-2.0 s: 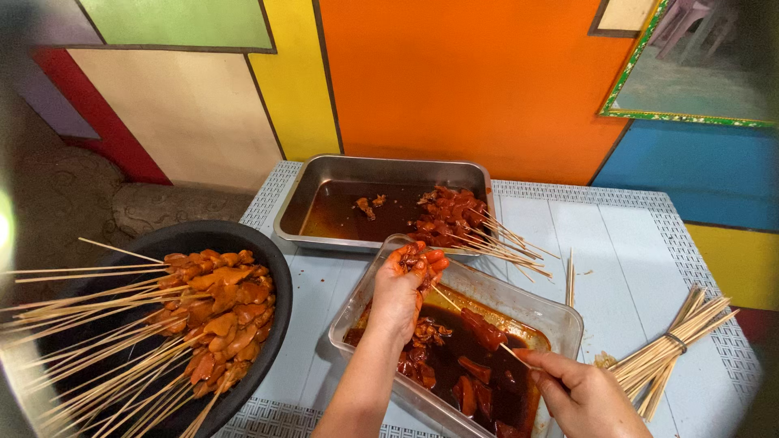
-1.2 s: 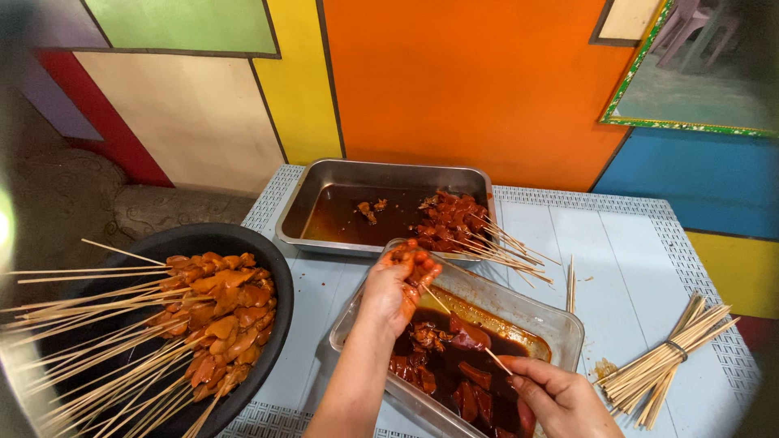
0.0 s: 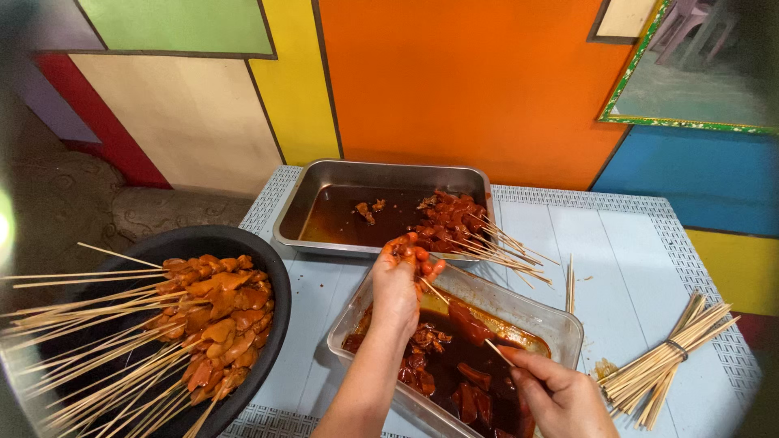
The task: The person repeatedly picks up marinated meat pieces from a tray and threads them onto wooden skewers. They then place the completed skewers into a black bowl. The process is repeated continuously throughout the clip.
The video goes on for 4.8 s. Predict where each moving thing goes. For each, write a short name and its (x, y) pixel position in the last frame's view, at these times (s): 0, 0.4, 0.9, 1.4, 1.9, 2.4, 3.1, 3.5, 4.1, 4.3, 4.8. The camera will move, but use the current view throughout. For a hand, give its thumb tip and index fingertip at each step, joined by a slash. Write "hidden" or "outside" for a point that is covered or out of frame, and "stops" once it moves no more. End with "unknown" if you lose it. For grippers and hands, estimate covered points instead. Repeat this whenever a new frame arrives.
wooden skewer with meat: (470, 325) (466, 325) (462, 320) (457, 317) (454, 319) (454, 314) (454, 315) (456, 311) stops
marinated meat piece: (411, 257) (411, 253) (413, 251) (418, 253) (414, 260) (417, 260) (417, 260) (420, 259) (432, 261) (437, 265) (448, 280)
left hand: (411, 253)/(416, 240) (407, 246)/(412, 238) (413, 249)/(419, 238) (421, 253)/(429, 243) (391, 234)/(410, 238) (400, 235)/(413, 236) (400, 235)/(408, 235) (402, 234)/(415, 237) (413, 236)/(431, 247) (423, 244)/(437, 252) (428, 253)/(442, 260)
right hand: (515, 373)/(509, 352) (508, 376)/(503, 361) (505, 371)/(500, 355) (488, 363)/(481, 349) (488, 366)/(482, 350) (489, 361)/(479, 345) (486, 362)/(480, 345) (486, 359)/(478, 343) (482, 359)/(475, 343) (480, 356)/(472, 340) (475, 350)/(468, 335)

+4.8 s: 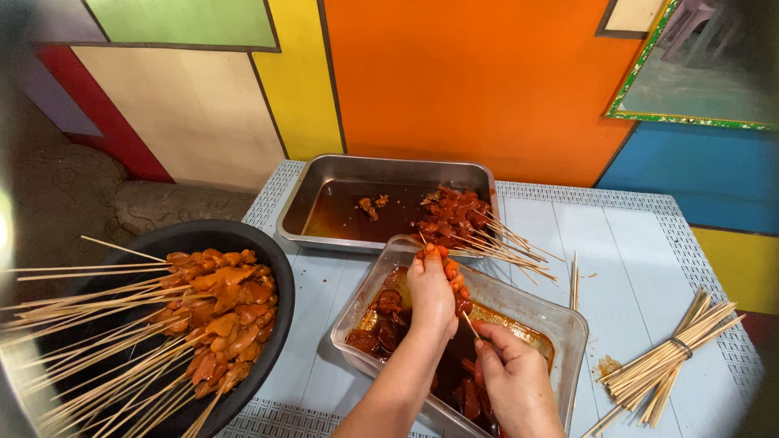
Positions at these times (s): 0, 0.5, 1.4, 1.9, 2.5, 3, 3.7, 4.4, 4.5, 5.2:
wooden skewer with meat: (459, 301) (477, 299) (484, 292) (476, 295) (480, 294) (475, 297) (471, 308) (476, 333) (475, 332) (468, 323)
marinated meat piece: (450, 275) (462, 280) (470, 275) (460, 277) (465, 276) (459, 279) (456, 291) (456, 316) (456, 314) (451, 305)
marinated meat piece: hidden hidden hidden hidden hidden hidden (413, 306) (417, 263) (420, 261) (415, 255)
left hand: (430, 247)/(445, 254) (446, 263)/(443, 271) (437, 377)/(433, 350) (477, 386)/(512, 368) (456, 343)/(457, 336) (401, 325)/(399, 321) (422, 316)/(428, 308) (404, 250)/(412, 248) (406, 249)/(414, 245) (410, 245)/(417, 236)
right hand: (478, 345)/(471, 329) (515, 341)/(507, 327) (517, 337)/(514, 323) (517, 345)/(507, 328) (519, 345)/(513, 333) (515, 348)/(506, 331) (512, 358)/(504, 341) (518, 373)/(511, 362) (518, 373)/(509, 360) (509, 370)/(503, 355)

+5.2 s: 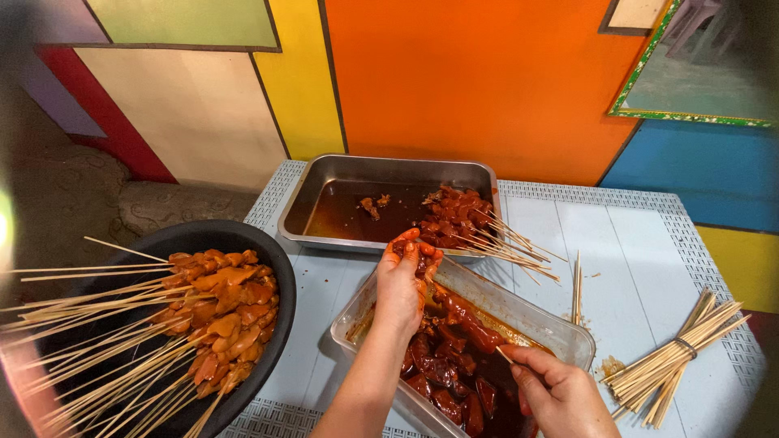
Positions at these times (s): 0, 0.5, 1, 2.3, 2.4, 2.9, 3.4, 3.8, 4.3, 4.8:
wooden skewer with meat: (471, 324) (465, 320) (462, 313) (455, 302) (454, 299) (475, 217) stops
wooden skewer with meat: (577, 287) (577, 287) (577, 287) (577, 287) (577, 287) (577, 287) (577, 287) (586, 295) (595, 293) (525, 285)
marinated meat piece: (454, 305) (450, 303) (447, 295) (441, 288) (440, 286) hidden hidden hidden hidden hidden
marinated meat piece: (417, 254) (424, 258) (432, 265) (411, 253) (411, 250) hidden hidden hidden hidden hidden
left hand: (412, 245)/(420, 236) (415, 246)/(428, 243) (413, 244)/(434, 248) (415, 240)/(419, 237) (426, 245)/(423, 236) (459, 337)/(437, 302) (434, 391)/(451, 346) (420, 401)/(437, 376) (441, 316)/(443, 302) (420, 351)/(424, 345)
right hand: (512, 370)/(506, 355) (504, 368)/(499, 353) (497, 362)/(492, 348) (502, 355)/(507, 342) (500, 351)/(504, 337) (532, 240)/(515, 234) (601, 260)/(597, 261) (580, 329)/(590, 331) (595, 314)/(601, 307) (558, 323)/(549, 308)

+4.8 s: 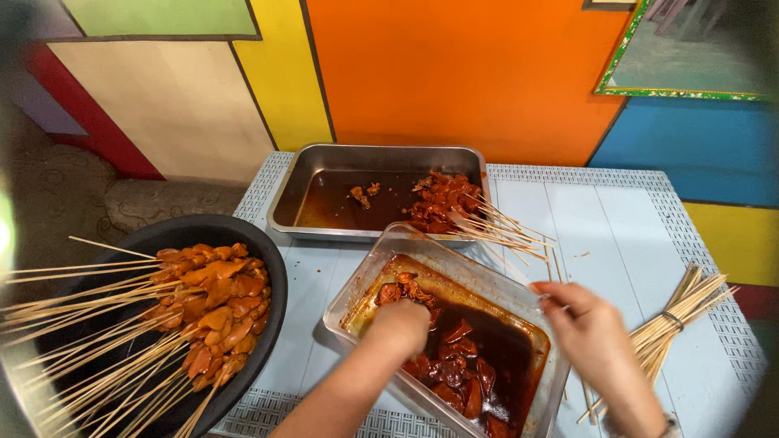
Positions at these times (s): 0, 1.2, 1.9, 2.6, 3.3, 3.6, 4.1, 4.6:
wooden skewer with meat: (505, 264) (452, 301) (450, 298) (446, 295) (439, 290) (432, 270) (442, 268) (462, 289)
marinated meat piece: hidden (414, 252) (413, 248) (418, 247) (422, 248) (440, 260) (455, 273) (474, 295)
left hand: (411, 335)/(415, 330) (396, 239)/(415, 239) (403, 236)/(420, 238) (408, 233)/(430, 240) (411, 236)/(433, 241) (428, 251)/(445, 253) (446, 262)/(462, 277) (431, 324)/(438, 318)
right hand: (543, 301)/(534, 286) (499, 348)/(487, 318) (494, 347)/(485, 324) (476, 338)/(467, 319) (464, 325)/(457, 312) (466, 313)/(465, 301) (474, 304)/(470, 298) (507, 327)/(498, 312)

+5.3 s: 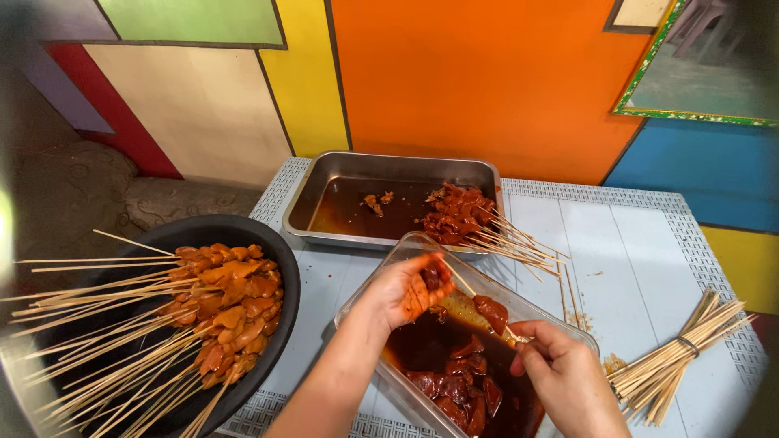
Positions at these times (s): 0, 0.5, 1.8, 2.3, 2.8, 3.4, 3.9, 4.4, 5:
wooden skewer with meat: (482, 307) (469, 313) (465, 309) (467, 306) (465, 307) (468, 301) (460, 299) (456, 298) (485, 292)
marinated meat piece: (491, 313) (479, 323) (476, 323) (478, 319) (474, 317) (478, 312) (470, 313) (457, 301) (490, 299)
marinated meat piece: (432, 276) (424, 257) (415, 247) (425, 246) (427, 248) (433, 251) (441, 256) (445, 277) (467, 272)
left hand: (427, 255)/(439, 257) (412, 245)/(422, 243) (398, 233)/(411, 227) (409, 237)/(422, 232) (412, 238)/(424, 232) (422, 242)/(433, 241) (428, 240)/(446, 241) (423, 248)/(440, 250) (452, 256)/(452, 262)
right hand: (521, 348)/(513, 332) (509, 355)/(503, 341) (503, 355)/(499, 346) (503, 350)/(498, 339) (499, 348)/(494, 338) (505, 348)/(502, 338) (492, 343)/(485, 338) (485, 344)/(480, 334) (536, 346)/(526, 340)

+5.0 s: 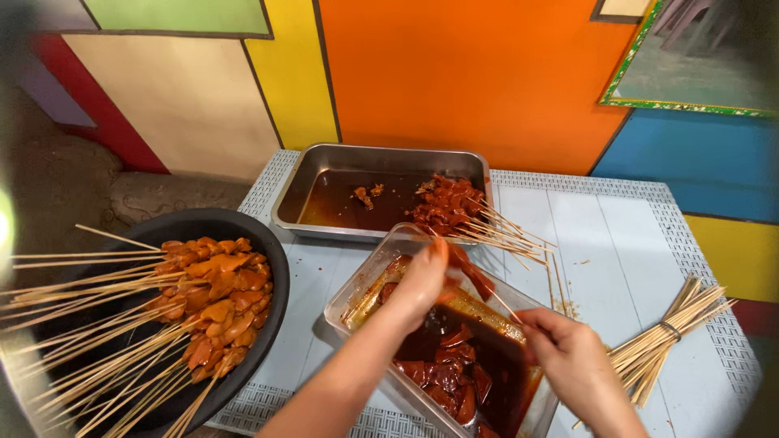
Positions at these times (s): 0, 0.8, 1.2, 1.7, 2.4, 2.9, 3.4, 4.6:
wooden skewer with meat: (476, 277) (486, 266) (483, 250) (446, 250) (452, 255) (450, 256) (458, 250) (459, 292)
marinated meat piece: (481, 283) (492, 272) (488, 252) (451, 254) (455, 257) (454, 259) (463, 255) (464, 296)
marinated meat piece: (458, 258) (468, 251) (465, 236) (426, 234) (432, 238) (431, 240) (438, 233) (437, 276)
marinated meat piece: hidden hidden hidden hidden hidden (439, 358) (441, 333) (409, 245)
left hand: (444, 243)/(443, 249) (424, 395)/(422, 382) (443, 396)/(438, 388) (428, 394)/(432, 380) (436, 388)/(434, 385) (436, 382)/(431, 378) (438, 349)/(452, 340) (395, 239)/(403, 235)
right hand: (525, 328)/(516, 323) (538, 317)/(532, 301) (536, 292)/(528, 278) (499, 300)/(493, 284) (500, 302)/(495, 285) (502, 305)/(493, 286) (508, 300)/(502, 289) (512, 337)/(510, 327)

